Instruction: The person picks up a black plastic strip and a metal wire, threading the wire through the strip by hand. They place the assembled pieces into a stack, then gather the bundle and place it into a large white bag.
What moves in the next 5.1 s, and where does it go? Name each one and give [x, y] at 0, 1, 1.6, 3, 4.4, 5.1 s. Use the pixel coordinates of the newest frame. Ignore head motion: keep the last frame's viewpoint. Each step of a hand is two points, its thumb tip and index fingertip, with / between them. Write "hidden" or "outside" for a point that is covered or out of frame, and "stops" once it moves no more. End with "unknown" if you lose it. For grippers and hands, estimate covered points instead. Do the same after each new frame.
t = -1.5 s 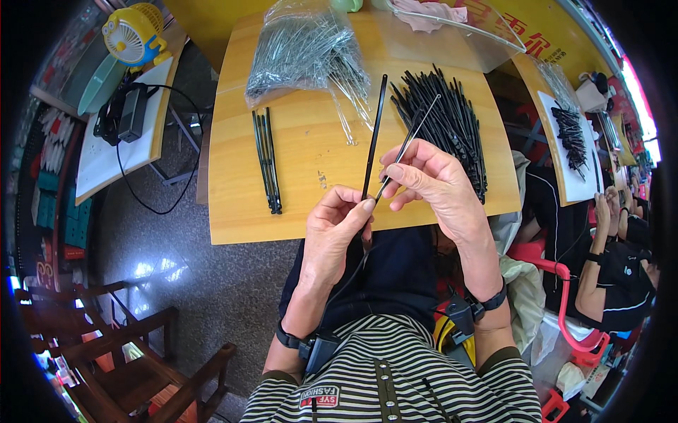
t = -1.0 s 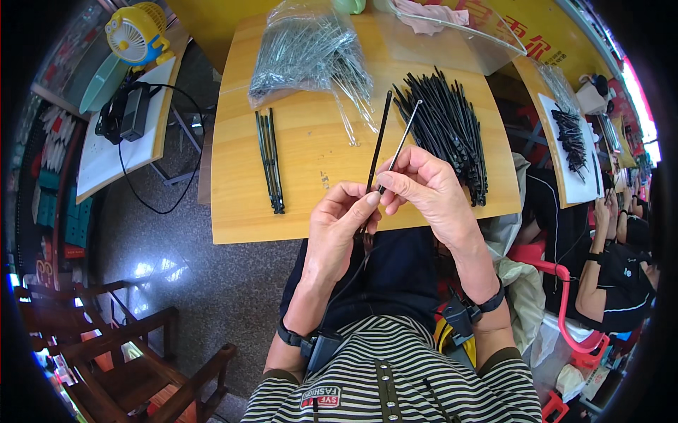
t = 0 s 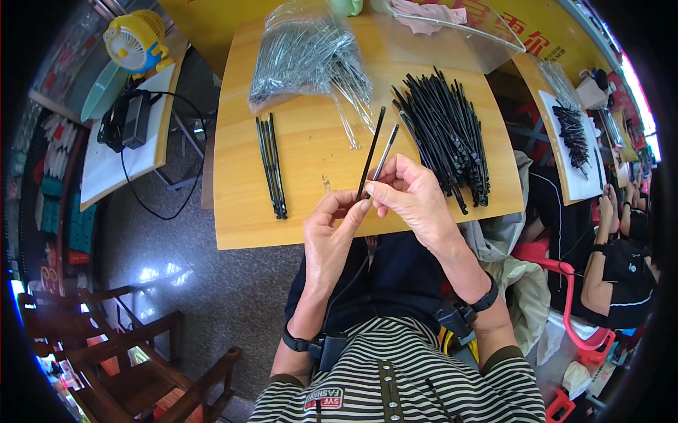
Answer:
black hinged plastic strip: [370, 161] [260, 156] [269, 170] stops
black hinged plastic strip: hidden hidden [447, 122] [290, 164] [324, 148] [357, 143]
thin metal wire: hidden hidden hidden [343, 119] [412, 155] [415, 139]
left hand: [364, 203]/[362, 196] [275, 175]/[252, 166] [281, 177]/[261, 164] [333, 194]/[339, 188] [344, 198]/[349, 188] [382, 221]/[381, 186]
right hand: [372, 186]/[375, 181] [461, 149]/[470, 144] [466, 143]/[471, 144] [362, 154]/[368, 149] [389, 164]/[389, 168] [413, 181]/[406, 179]

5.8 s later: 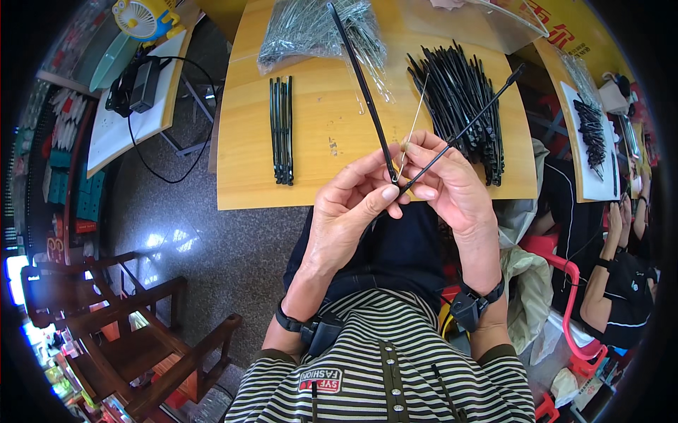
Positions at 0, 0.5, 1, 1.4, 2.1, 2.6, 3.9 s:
black hinged plastic strip: [368, 100] [362, 99] [362, 92] [357, 101] [350, 105] stops
thin metal wire: [415, 119] [411, 117] [406, 121] [403, 124] [402, 128] [396, 126] [387, 130]
left hand: [392, 190]/[390, 148] [388, 191]/[384, 147] [389, 193]/[386, 153] [384, 189]/[381, 150] [378, 185]/[375, 147] [382, 188]/[378, 151] [375, 191]/[375, 159]
right hand: [419, 146]/[412, 147] [416, 146]/[407, 146] [413, 145]/[407, 149] [411, 145]/[404, 150] [408, 145]/[405, 148] [404, 146]/[401, 151] [394, 148]/[393, 153]

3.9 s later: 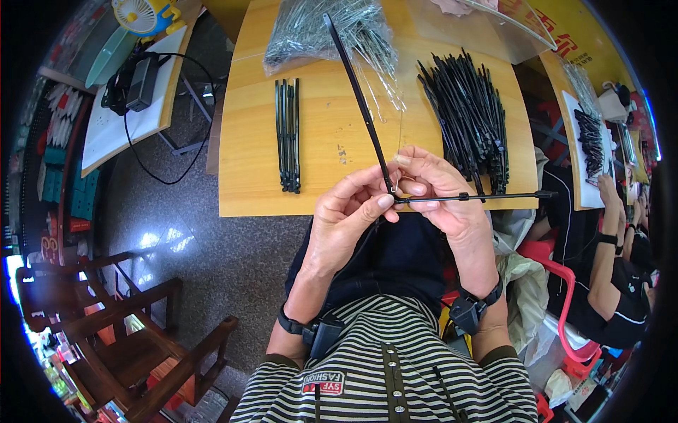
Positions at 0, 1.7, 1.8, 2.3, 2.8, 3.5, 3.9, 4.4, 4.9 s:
black hinged plastic strip: [363, 109] [349, 118] [348, 116] [350, 115] [339, 126] [384, 130] [385, 143] [391, 140] [393, 142]
thin metal wire: [400, 140] [397, 141] [396, 141] [414, 125] [418, 124] [445, 147] [453, 151] [445, 135] [446, 136]
left hand: [386, 201]/[386, 169] [379, 199]/[379, 162] [379, 199]/[379, 162] [376, 198]/[377, 167] [370, 183]/[373, 177] [389, 204]/[389, 200] [396, 183]/[398, 186] [403, 184]/[404, 179] [402, 180]/[403, 178]
right hand: [407, 159]/[405, 163] [401, 157]/[401, 163] [401, 157]/[400, 162] [406, 153]/[407, 156] [410, 168]/[402, 153] [431, 165]/[424, 162] [427, 168]/[416, 158] [424, 168]/[421, 162] [421, 170]/[426, 167]

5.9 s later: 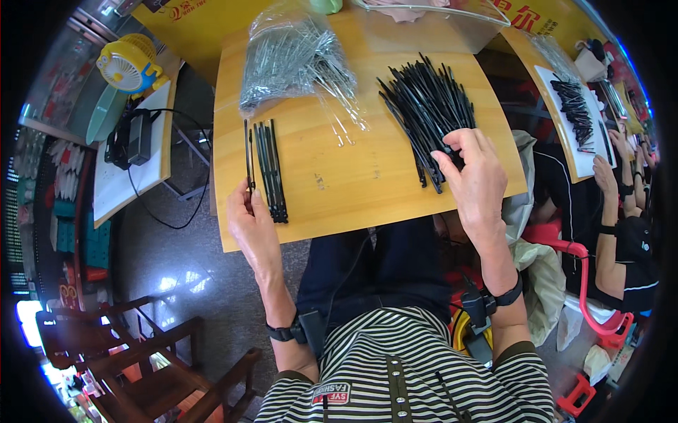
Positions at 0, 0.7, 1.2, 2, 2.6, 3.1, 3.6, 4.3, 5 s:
black hinged plastic strip: hidden [430, 126] [425, 139] [405, 156] [294, 157] [296, 156] [304, 155] [323, 138] [329, 135]
thin metal wire: hidden hidden hidden hidden [340, 104] [335, 114] [412, 147] [404, 120] [387, 135]
left hand: [256, 192]/[249, 181] [269, 187]/[254, 173] [423, 183]/[433, 178] [397, 202]/[410, 187] [332, 191]/[337, 185] [331, 196]/[334, 186] [353, 201]/[343, 181] [383, 214]/[367, 177] [382, 215]/[369, 179]
right hand: [440, 157]/[453, 144] [445, 153]/[451, 139] [455, 179]/[464, 170] [409, 221]/[417, 210] [353, 139]/[358, 139] [353, 138]/[361, 138] [396, 161]/[400, 165] [402, 166]/[394, 166] [396, 168]/[388, 168]

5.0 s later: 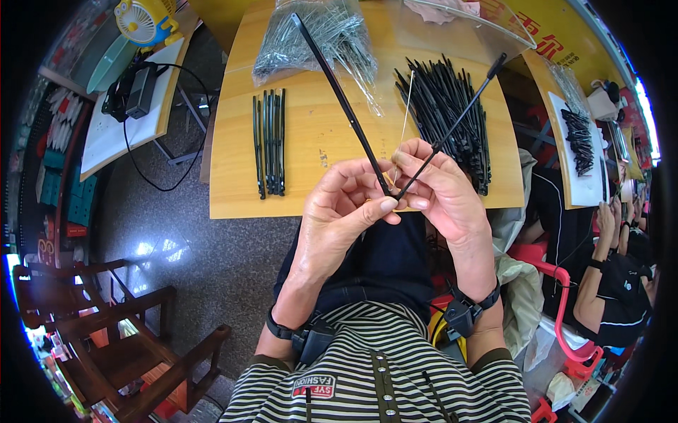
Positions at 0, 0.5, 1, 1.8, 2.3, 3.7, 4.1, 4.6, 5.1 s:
black hinged plastic strip: [347, 110] [348, 107] [344, 106] [384, 125] [394, 138] [380, 143] [371, 145] [256, 136] [249, 136]
thin metal wire: [406, 122] [401, 124] [423, 118] [439, 143] [442, 130] [410, 127] [399, 128] hidden hidden
left hand: [388, 200]/[380, 163] [385, 199]/[379, 164] [378, 192]/[372, 169] [376, 191]/[380, 187] [389, 177]/[390, 177] [376, 177]/[377, 176] [370, 176]/[371, 173] [263, 163]/[262, 154] [248, 166]/[241, 152]
right hand: [409, 156]/[401, 155] [403, 154]/[399, 157] [408, 153]/[406, 152] [439, 143]/[426, 140] [421, 152]/[403, 148] [389, 165]/[396, 166] [383, 164]/[387, 162] [441, 168]/[448, 156] [451, 184]/[465, 184]

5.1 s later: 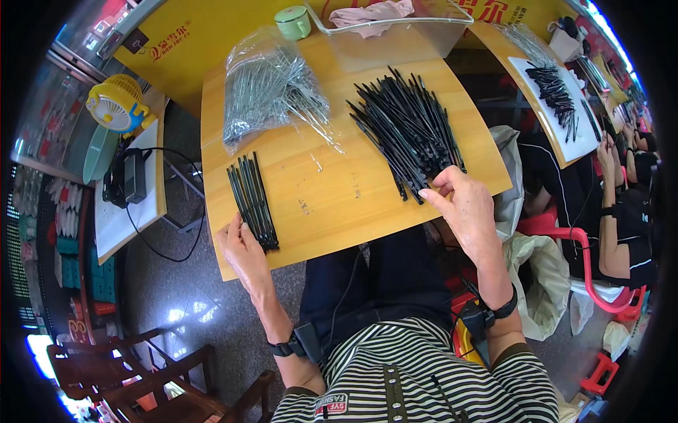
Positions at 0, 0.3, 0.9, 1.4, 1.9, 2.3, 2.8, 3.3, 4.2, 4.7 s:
black hinged plastic strip: [397, 161] [398, 162] [409, 197] [412, 199] [424, 197] [358, 192] [287, 191] [280, 189] [305, 168] [300, 164]
thin metal wire: hidden hidden hidden hidden hidden hidden [306, 145] [304, 142] [382, 142] [364, 152]
left hand: [244, 227]/[235, 216] [260, 219]/[251, 205] [411, 226]/[421, 225] [410, 210]/[423, 222] [419, 218]/[430, 222] [391, 224]/[402, 207] [321, 211]/[329, 204] [318, 218]/[323, 212] [356, 229]/[347, 197] [358, 231]/[349, 196]
right hand: [429, 193]/[443, 187] [431, 196]/[439, 196] [432, 235]/[440, 238] [442, 244]/[452, 244] [455, 227]/[456, 231] [408, 212]/[403, 216] [327, 163]/[335, 158] [318, 162]/[326, 165] [379, 172]/[376, 177] [369, 181]/[369, 190]

